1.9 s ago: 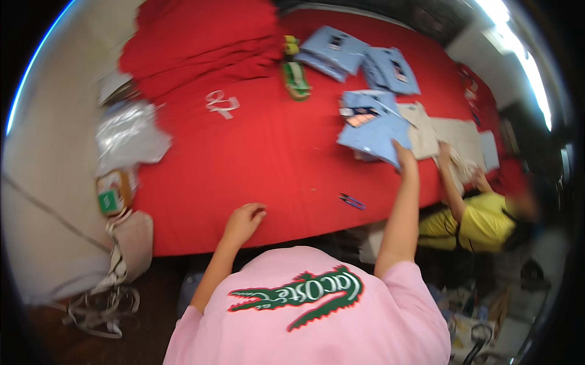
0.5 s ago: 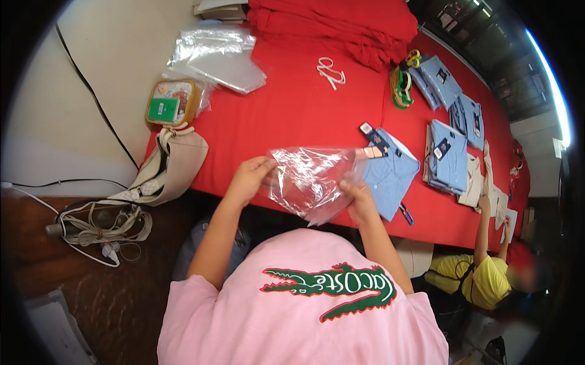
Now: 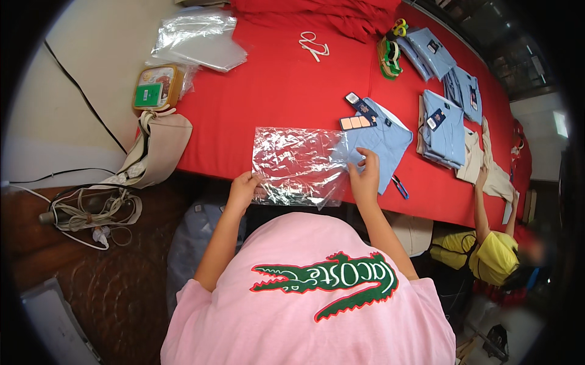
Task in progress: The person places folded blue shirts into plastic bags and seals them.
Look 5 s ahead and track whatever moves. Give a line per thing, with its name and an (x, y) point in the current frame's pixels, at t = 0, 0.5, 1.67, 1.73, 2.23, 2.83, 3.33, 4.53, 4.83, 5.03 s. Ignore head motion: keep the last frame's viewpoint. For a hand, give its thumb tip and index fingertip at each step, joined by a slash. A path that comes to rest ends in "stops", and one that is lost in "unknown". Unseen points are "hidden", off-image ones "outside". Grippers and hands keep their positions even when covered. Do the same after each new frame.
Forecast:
clear plastic bag: (300, 167) (297, 168) (293, 155) (293, 154) (294, 154) (294, 158) (282, 158) (286, 152) (289, 158) (287, 166)
left hand: (260, 174)/(263, 178) (265, 179)/(269, 182) (261, 169)/(264, 173) (261, 167)/(264, 171) (261, 166)/(264, 171) (292, 147)/(289, 126) (291, 151)/(298, 132) (307, 145)/(315, 129) (306, 158)/(316, 141) (305, 163)/(315, 144)
right hand: (345, 167)/(354, 152) (320, 206)/(323, 189) (315, 194)/(320, 188) (313, 196)/(319, 190) (319, 193)/(323, 191) (316, 132)/(313, 126) (317, 147)/(316, 143) (341, 181)/(340, 180) (350, 186)/(349, 185) (343, 200)/(341, 190)

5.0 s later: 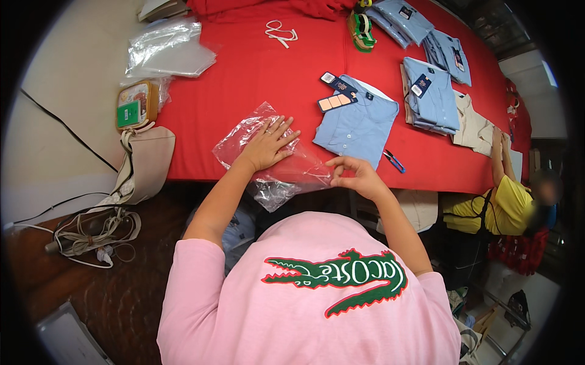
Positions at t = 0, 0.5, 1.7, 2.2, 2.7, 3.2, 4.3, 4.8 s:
folded blue shirt: (358, 122) (358, 122) (343, 157) (346, 157) stops
clear plastic bag: (272, 158) (353, 206) (364, 219) (358, 220) (362, 212) (354, 213) (335, 192) (335, 189)
left hand: (291, 152)/(299, 131) (317, 171)/(313, 151) (314, 158)/(311, 108) (343, 156)/(330, 141) (350, 222)/(348, 215) (338, 216)/(335, 217) (300, 188)/(297, 186) (300, 160)/(302, 162)
right hand: (333, 183)/(329, 174) (401, 202)/(401, 198) (379, 222)/(380, 220) (374, 216)/(372, 214) (384, 193)/(381, 192) (381, 192)/(377, 183) (363, 177)/(365, 175) (368, 169)/(369, 170)

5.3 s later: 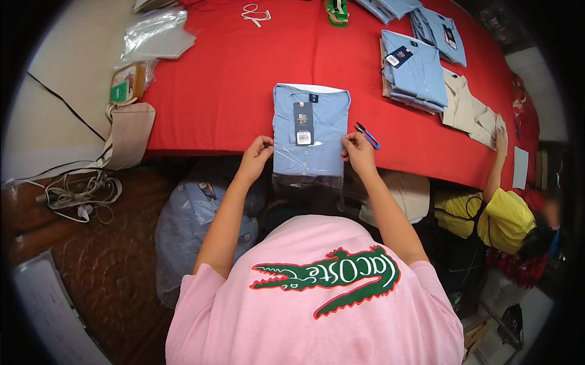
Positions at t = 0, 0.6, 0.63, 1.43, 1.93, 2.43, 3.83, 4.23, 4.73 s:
folded blue shirt: (310, 130) (312, 131) (313, 130) (312, 134) (306, 134) (306, 133) (216, 41) (245, 112) (248, 114)
clear plastic bag: (308, 171) (311, 165) (311, 164) (313, 143) (306, 143) (307, 139) (216, 32) (263, 113) (263, 116)
left hand: (274, 147)/(276, 144) (288, 144)/(285, 141) (288, 142)/(285, 140) (289, 124)/(287, 124) (289, 116)/(285, 117) (296, 102)/(293, 103) (181, 0)/(179, 1) (298, 51)/(304, 37) (258, 115)/(254, 94)
right hand: (345, 140)/(345, 141) (348, 144)/(350, 144) (347, 144)/(350, 144) (314, 94)/(315, 93) (328, 109)/(331, 105) (344, 123)/(348, 120) (297, 41)/(299, 33) (327, 134)/(329, 132) (326, 120)/(323, 122)

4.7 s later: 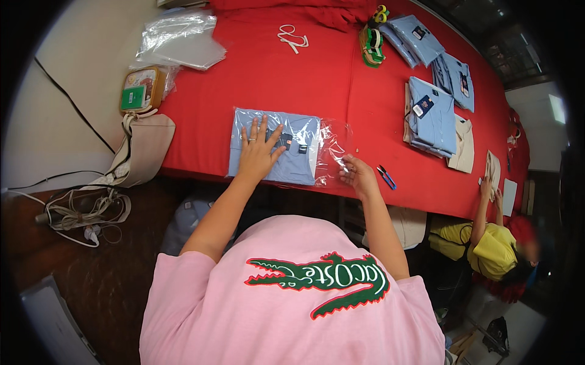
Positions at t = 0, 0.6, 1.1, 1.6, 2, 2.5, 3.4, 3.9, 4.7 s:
folded blue shirt: (276, 148) (276, 148) (273, 159) (300, 101) (286, 126) stops
clear plastic bag: (289, 149) (291, 148) (286, 160) (301, 92) (284, 134) (280, 132) (287, 118) (282, 121) (288, 119)
left hand: (284, 148)/(281, 125) (307, 157)/(304, 130) (294, 142)/(282, 130) (264, 101)/(264, 92) (262, 176)/(271, 162) (265, 183)/(267, 176) (286, 139)/(289, 116) (284, 133)/(285, 110) (287, 132)/(287, 109)
right hand: (349, 158)/(345, 158) (349, 177)/(348, 180) (301, 195)/(295, 196) (349, 127)/(347, 119) (313, 182)/(307, 176) (326, 168)/(321, 166) (290, 138)/(291, 119) (289, 136)/(297, 114) (292, 136)/(299, 112)

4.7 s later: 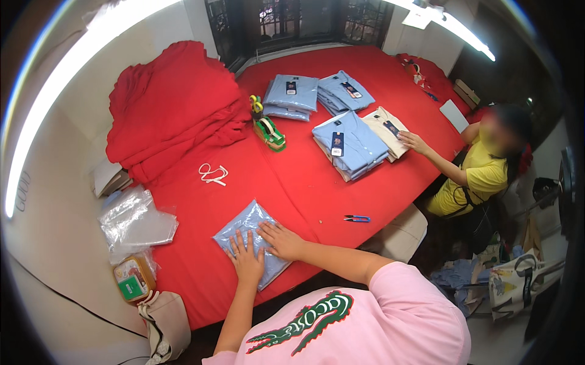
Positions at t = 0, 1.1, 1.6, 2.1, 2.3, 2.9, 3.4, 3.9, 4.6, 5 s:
folded blue shirt: (254, 243) (288, 252) (296, 90) (286, 93) stops
clear plastic bag: (254, 243) (289, 252) (300, 86) (286, 92) stops
stack of clear plastic bags: (146, 227) (146, 227) (146, 227) (146, 227) (146, 227) (146, 227) (148, 233) (165, 235) (210, 218) (213, 224)
clear plastic bag: hidden hidden hidden hidden hidden hidden hidden (134, 247) (125, 275) (143, 282)
left hand: (261, 249)/(248, 233) (252, 259)/(253, 248) (266, 235)/(260, 232) (277, 269)/(270, 268) (271, 257)/(263, 256) (168, 229)/(153, 229) (153, 234)/(147, 229) (127, 262)/(127, 243) (100, 313)/(96, 293) (117, 321)/(115, 306)
right hand: (267, 250)/(258, 230) (314, 263)/(307, 253) (312, 98)/(309, 97) (295, 99)/(309, 97) (308, 93)/(317, 91) (324, 184)/(321, 185) (235, 241)/(235, 240) (179, 231)/(171, 216) (235, 201)/(233, 199) (236, 202)/(234, 201)

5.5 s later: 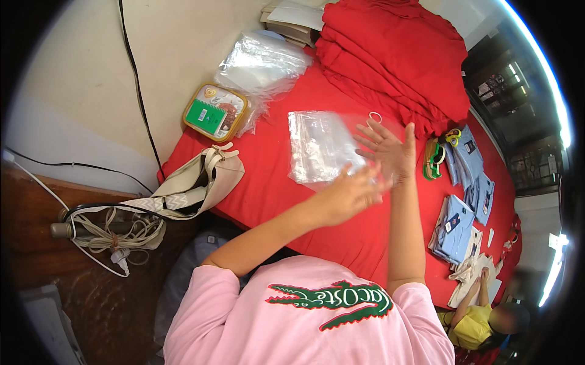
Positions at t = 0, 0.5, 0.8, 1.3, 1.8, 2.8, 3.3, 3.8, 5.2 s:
stack of clear plastic bags: (320, 149) (325, 151) (333, 156) (329, 174) (339, 159) (335, 127) (329, 126) (333, 127) (334, 128)
clear plastic bag: (370, 151) (347, 181) (357, 180) (358, 189) (374, 202) (353, 193) (349, 198) (345, 203) (360, 226)
left hand: (374, 198)/(387, 181) (306, 109)/(301, 104) (319, 113)/(306, 111) (326, 145)/(311, 144) (318, 129)/(308, 131) (303, 113)/(298, 120) (296, 107)/(291, 115) (331, 112)/(325, 92) (309, 113)/(318, 121)
right hand: (409, 124)/(369, 120) (351, 210)/(347, 212) (358, 191)/(382, 173) (368, 161)/(368, 156) (374, 239)/(372, 223) (375, 246)/(378, 229) (381, 257)/(381, 244) (376, 256)/(377, 244) (380, 284)/(384, 271)

